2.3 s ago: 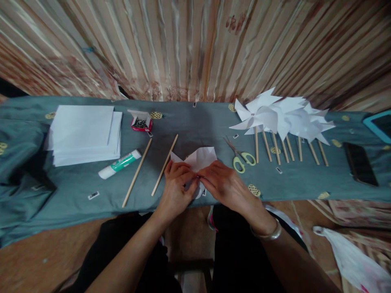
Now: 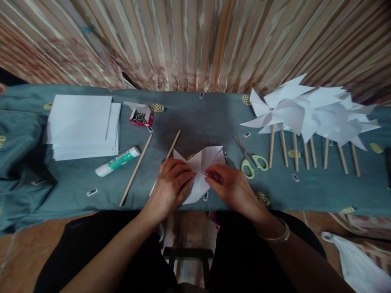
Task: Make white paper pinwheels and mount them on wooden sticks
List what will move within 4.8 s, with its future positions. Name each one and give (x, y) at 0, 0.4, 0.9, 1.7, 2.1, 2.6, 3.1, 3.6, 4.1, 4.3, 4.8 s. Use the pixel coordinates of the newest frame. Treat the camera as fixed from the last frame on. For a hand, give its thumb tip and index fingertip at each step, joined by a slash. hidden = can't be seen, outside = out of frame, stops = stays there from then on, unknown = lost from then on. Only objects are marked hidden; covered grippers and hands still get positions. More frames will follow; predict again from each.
right hand: (208, 178)/(206, 177) (207, 178)/(206, 177) (206, 177)/(206, 178) (204, 179)/(205, 178) (206, 178)/(206, 178) (206, 178)/(206, 177) (224, 164)/(224, 164) (218, 168)/(212, 167) (213, 176)/(202, 173) stops

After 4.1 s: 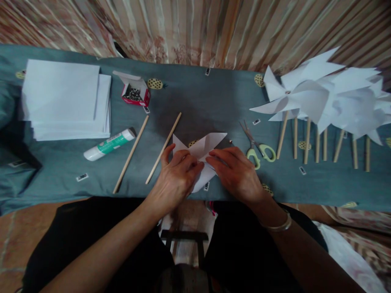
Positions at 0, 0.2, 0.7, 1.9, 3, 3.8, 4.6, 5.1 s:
white paper pinwheel: (201, 160) (201, 160) (201, 159) (201, 158) (197, 162) (194, 175) (165, 191) (165, 198)
left hand: (199, 172)/(204, 167) (200, 171)/(205, 167) (199, 171)/(206, 167) (196, 171)/(204, 165) (167, 161)/(171, 151) (166, 168)/(189, 171) (176, 222)/(169, 187) (171, 217)/(167, 187)
right hand: (215, 165)/(204, 161) (215, 165)/(203, 161) (216, 166)/(202, 163) (214, 169)/(202, 165) (203, 167)/(201, 167) (201, 181)/(197, 175) (190, 215)/(173, 195) (188, 228)/(171, 211)

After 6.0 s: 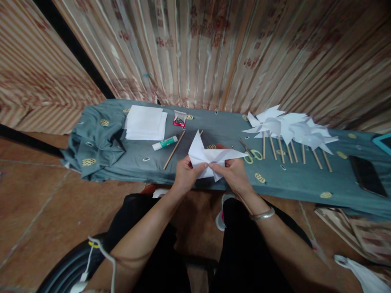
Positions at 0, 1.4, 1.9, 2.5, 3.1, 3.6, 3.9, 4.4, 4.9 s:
white paper pinwheel: (208, 160) (207, 165) (205, 168) (200, 164) (195, 153) (194, 151) (200, 147) (208, 149) (208, 149)
metal thumbtack: (232, 146) (232, 146) (232, 146) (232, 146) (231, 146) (217, 153) (209, 151) (212, 154) (212, 155)
left hand: (209, 166)/(204, 161) (207, 170)/(206, 168) (206, 173)/(205, 172) (201, 166)/(198, 163) (195, 155)/(192, 152) (195, 152)/(193, 151) (202, 149)/(201, 150) (211, 151)/(209, 150) (212, 153)/(210, 152)
right hand: (209, 164)/(215, 148) (206, 167)/(209, 156) (205, 171)/(206, 160) (210, 168)/(207, 157) (231, 147)/(228, 147) (217, 156)/(219, 154) (211, 155)/(208, 155) (214, 156)/(214, 155) (213, 156)/(214, 156)

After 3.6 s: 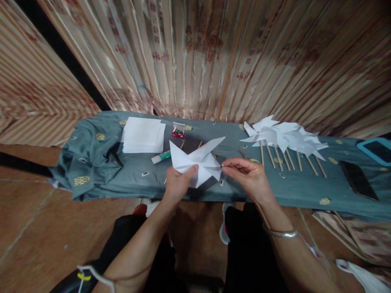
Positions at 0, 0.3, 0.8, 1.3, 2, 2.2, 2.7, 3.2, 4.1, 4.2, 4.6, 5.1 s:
white paper pinwheel: (197, 164) (203, 160) (212, 161) (212, 162) (211, 164) (210, 164) (209, 165) (210, 167) (216, 172) stops
metal thumbtack: (221, 166) (213, 164) (216, 167) (216, 167) (216, 168) (216, 168) (217, 170) (217, 171) (219, 176) (219, 176) (219, 174) (218, 172)
left hand: (198, 165)/(196, 163) (206, 162)/(205, 162) (215, 164)/(212, 162) (216, 166)/(213, 164) (215, 168)/(213, 169) (214, 169)/(212, 169) (215, 172)/(213, 168) (215, 172)/(213, 168) (219, 177)/(216, 171) (219, 176)/(215, 171) (218, 174)/(214, 170) (217, 173)/(214, 169)
right hand: (222, 170)/(223, 167) (216, 168)/(212, 169) (218, 169)/(218, 168) (218, 169)/(218, 168) (217, 170)/(218, 170) (217, 171)/(217, 171) (218, 172)/(218, 171) (218, 173)/(220, 171) (222, 177)/(220, 157) stops

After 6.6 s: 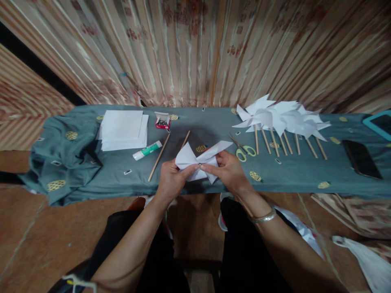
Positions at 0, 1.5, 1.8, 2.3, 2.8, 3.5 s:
white paper pinwheel: (200, 163) (206, 160) (203, 179) (230, 178) (229, 183) (229, 184)
wooden stick: (181, 149) (181, 149) (180, 149) (205, 153) (211, 175) (210, 179)
left hand: (199, 166)/(197, 164) (186, 157)/(191, 153) (183, 149)/(183, 140) (213, 150)/(210, 145) (220, 175)/(215, 169) (219, 177)/(214, 174)
right hand: (200, 167)/(204, 155) (210, 162)/(214, 151) (209, 179)/(204, 164) (232, 176)/(229, 164) (233, 181)/(239, 156) (237, 182)/(242, 150)

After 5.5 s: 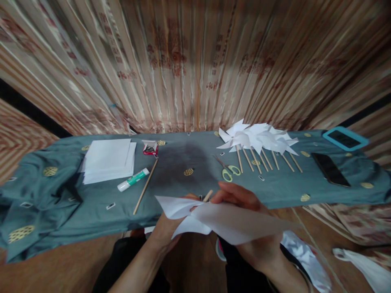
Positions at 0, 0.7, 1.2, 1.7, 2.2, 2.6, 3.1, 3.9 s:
left hand: (201, 212)/(196, 213) (199, 211)/(201, 208) (197, 210)/(199, 205) (199, 210)/(201, 205) (200, 210)/(199, 205) (200, 204)/(201, 199) (198, 199)/(197, 199) (199, 213)/(200, 207)

